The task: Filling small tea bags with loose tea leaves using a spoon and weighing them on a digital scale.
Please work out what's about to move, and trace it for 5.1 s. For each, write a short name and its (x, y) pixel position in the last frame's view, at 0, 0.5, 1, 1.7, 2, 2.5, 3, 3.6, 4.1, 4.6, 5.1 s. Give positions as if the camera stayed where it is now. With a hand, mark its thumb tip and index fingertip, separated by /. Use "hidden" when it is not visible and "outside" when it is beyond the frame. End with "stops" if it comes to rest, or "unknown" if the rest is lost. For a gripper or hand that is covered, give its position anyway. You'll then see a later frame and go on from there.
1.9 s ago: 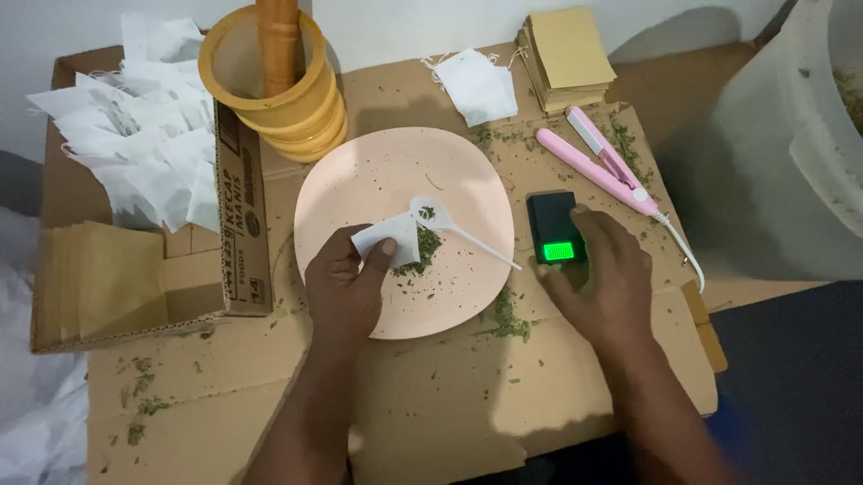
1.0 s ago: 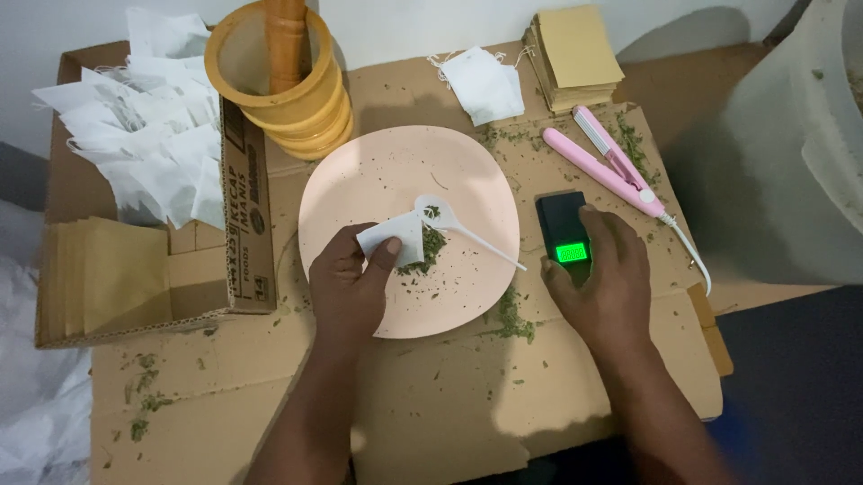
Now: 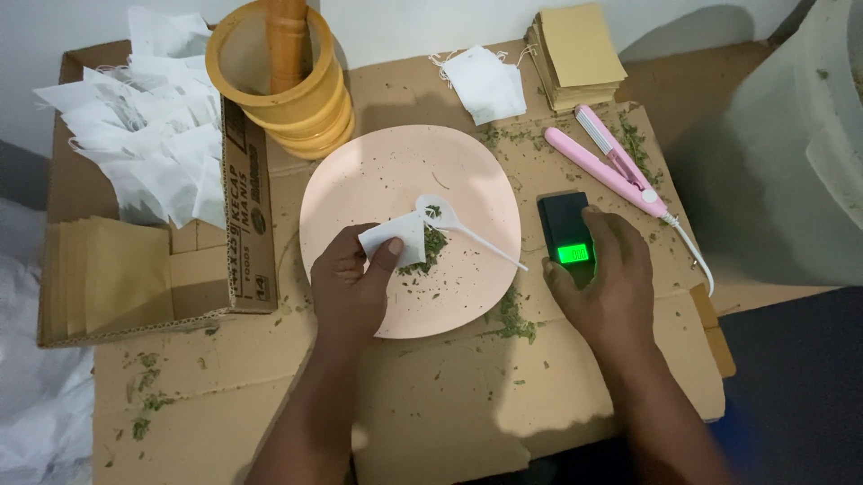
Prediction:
white tea bag: (396, 238) (397, 240) (409, 256) (401, 248) (410, 250) (417, 257) (432, 251) (585, 204) (576, 206) stops
left hand: (400, 240)/(390, 227) (397, 242)/(390, 230) (407, 254)/(405, 236) (409, 241)/(403, 224) (408, 248)/(405, 236) (420, 258)/(417, 243) (431, 263)/(423, 234) (422, 259)/(422, 247) (424, 260)/(424, 249) (424, 261)/(424, 243) (424, 260)/(425, 241)
right hand: (551, 262)/(587, 211) (573, 258)/(603, 223) (478, 260)/(474, 232) (447, 253)/(441, 233) (440, 252)/(442, 237) (434, 245)/(460, 227) (453, 245)/(479, 203) (604, 198)/(633, 165) (591, 198)/(616, 166) (587, 194)/(610, 166) (605, 192)/(617, 175)

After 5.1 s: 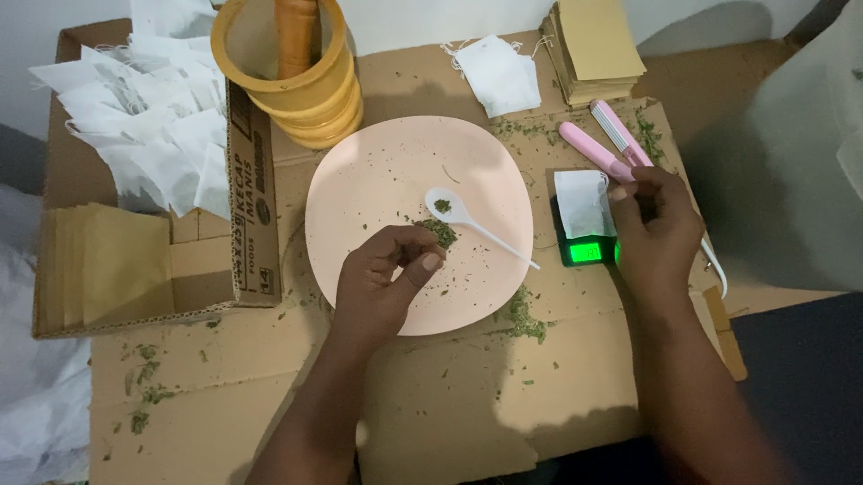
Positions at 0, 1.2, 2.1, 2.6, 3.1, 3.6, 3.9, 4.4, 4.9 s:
white tea bag: (583, 203) (583, 203) (583, 203) (583, 203) (583, 203) (584, 204) (584, 205) (585, 206) (533, 195)
right hand: (620, 190)/(633, 173) (641, 197)/(650, 180) (640, 197)/(648, 181) (641, 199)/(646, 182) (642, 197)/(648, 180) (621, 176)/(608, 160) (587, 168)/(575, 164) (582, 172)/(575, 172) (562, 160)/(555, 164)

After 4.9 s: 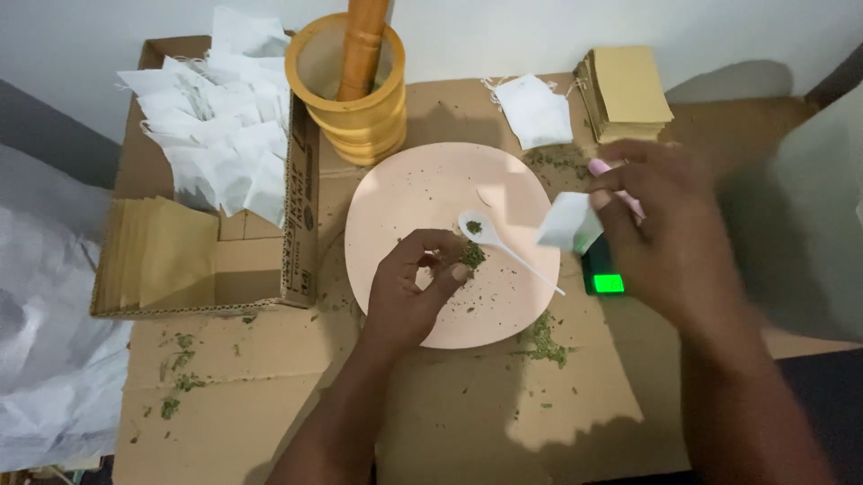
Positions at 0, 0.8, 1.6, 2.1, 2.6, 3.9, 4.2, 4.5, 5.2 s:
white tea bag: (570, 222) (424, 232) (418, 227) (433, 237) (443, 242) (457, 233) stops
white plastic spoon: (506, 249) (506, 249) (500, 252) (518, 218) (503, 236) stops
left hand: (462, 267)/(461, 249) (409, 231)/(408, 229) (389, 225)/(398, 228) (405, 238)/(411, 243) (419, 243)/(426, 235) (427, 250)/(421, 223) stops
right hand: (603, 193)/(595, 196) (495, 229)/(503, 214) (508, 258)/(509, 249) (526, 226)/(535, 222) (510, 239)/(511, 232) stops

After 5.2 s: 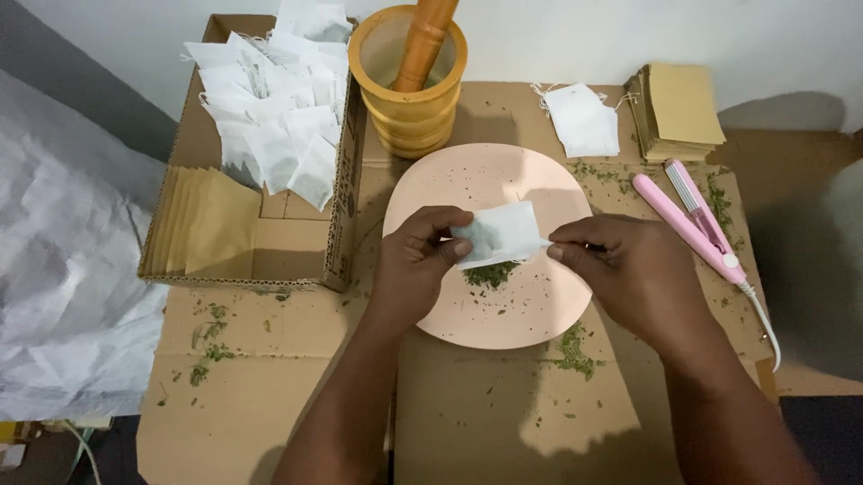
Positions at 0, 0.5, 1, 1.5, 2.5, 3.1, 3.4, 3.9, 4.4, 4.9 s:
white tea bag: (496, 234) (493, 233) (491, 232) (486, 230) (443, 193) (454, 201) (477, 214) (485, 233) stops
white plastic spoon: (547, 242) (556, 240) (554, 241) (555, 238) (552, 245) (545, 249) (566, 265) stops
left hand: (466, 245)/(466, 220) (463, 242)/(464, 219) (461, 242)/(462, 216) (456, 237)/(455, 214) (429, 217)/(415, 178) (436, 230)/(427, 195) (458, 238)/(448, 205) (484, 250)/(482, 218) (494, 246)/(489, 220) (486, 243)/(481, 221)
right hand: (553, 250)/(552, 240) (564, 246)/(562, 234) (561, 247)/(558, 236) (563, 245)/(560, 233) (565, 254)/(562, 244) (540, 249)/(547, 236) (510, 233)/(507, 221) (514, 227)/(513, 223) (514, 231)/(513, 230) (510, 234)/(511, 236)

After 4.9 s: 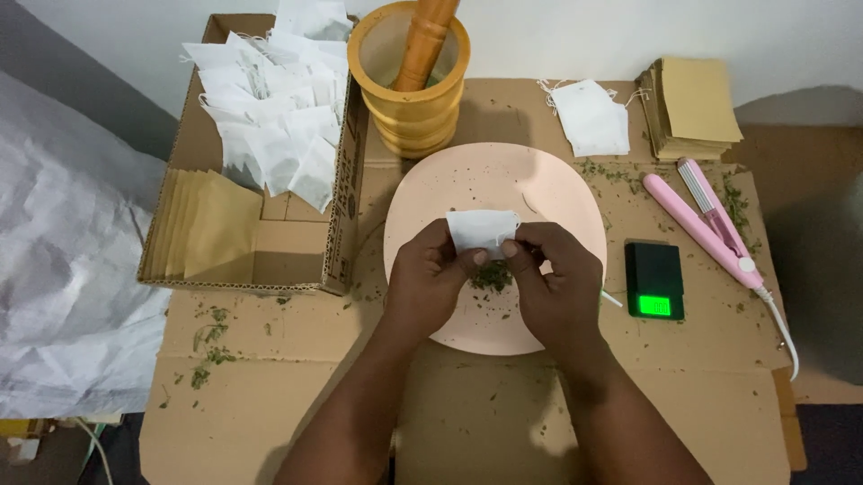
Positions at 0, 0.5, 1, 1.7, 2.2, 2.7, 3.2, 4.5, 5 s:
white tea bag: (481, 234) (477, 239) (481, 245) (484, 249) (486, 247) (486, 242) (505, 229) (675, 259) (667, 264)
left hand: (487, 248)/(483, 224) (476, 241)/(465, 217) (481, 249)/(471, 229) (477, 251)/(468, 226) (476, 245)/(473, 236) (490, 230)/(479, 217) (476, 246)/(466, 213) (470, 242)/(467, 221) (472, 243)/(469, 224)
right hand: (512, 239)/(512, 240) (509, 242)/(508, 233) (517, 240)/(508, 232) (513, 241)/(507, 232) (510, 244)/(507, 236) (513, 240)/(511, 232) (529, 232)/(528, 230) (693, 272)/(697, 259) (714, 268)/(711, 251)

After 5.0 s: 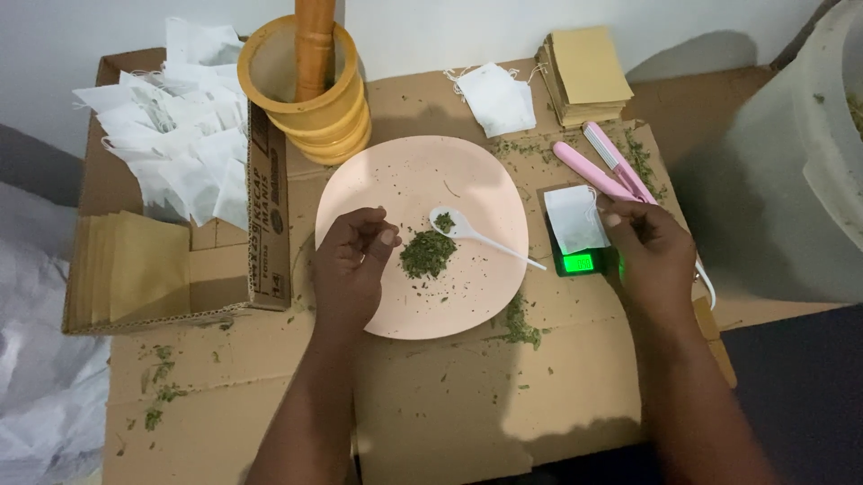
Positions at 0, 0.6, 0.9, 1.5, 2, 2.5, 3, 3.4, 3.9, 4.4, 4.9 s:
right hand: (612, 216)/(609, 201) (618, 217)/(616, 208) (623, 221)/(618, 211) (622, 218)/(618, 210) (623, 221)/(619, 211) (621, 221)/(618, 213) (612, 218)/(609, 210) (619, 221)/(617, 212) (614, 208)/(616, 198) (565, 198)/(562, 184) (582, 191)/(577, 189)

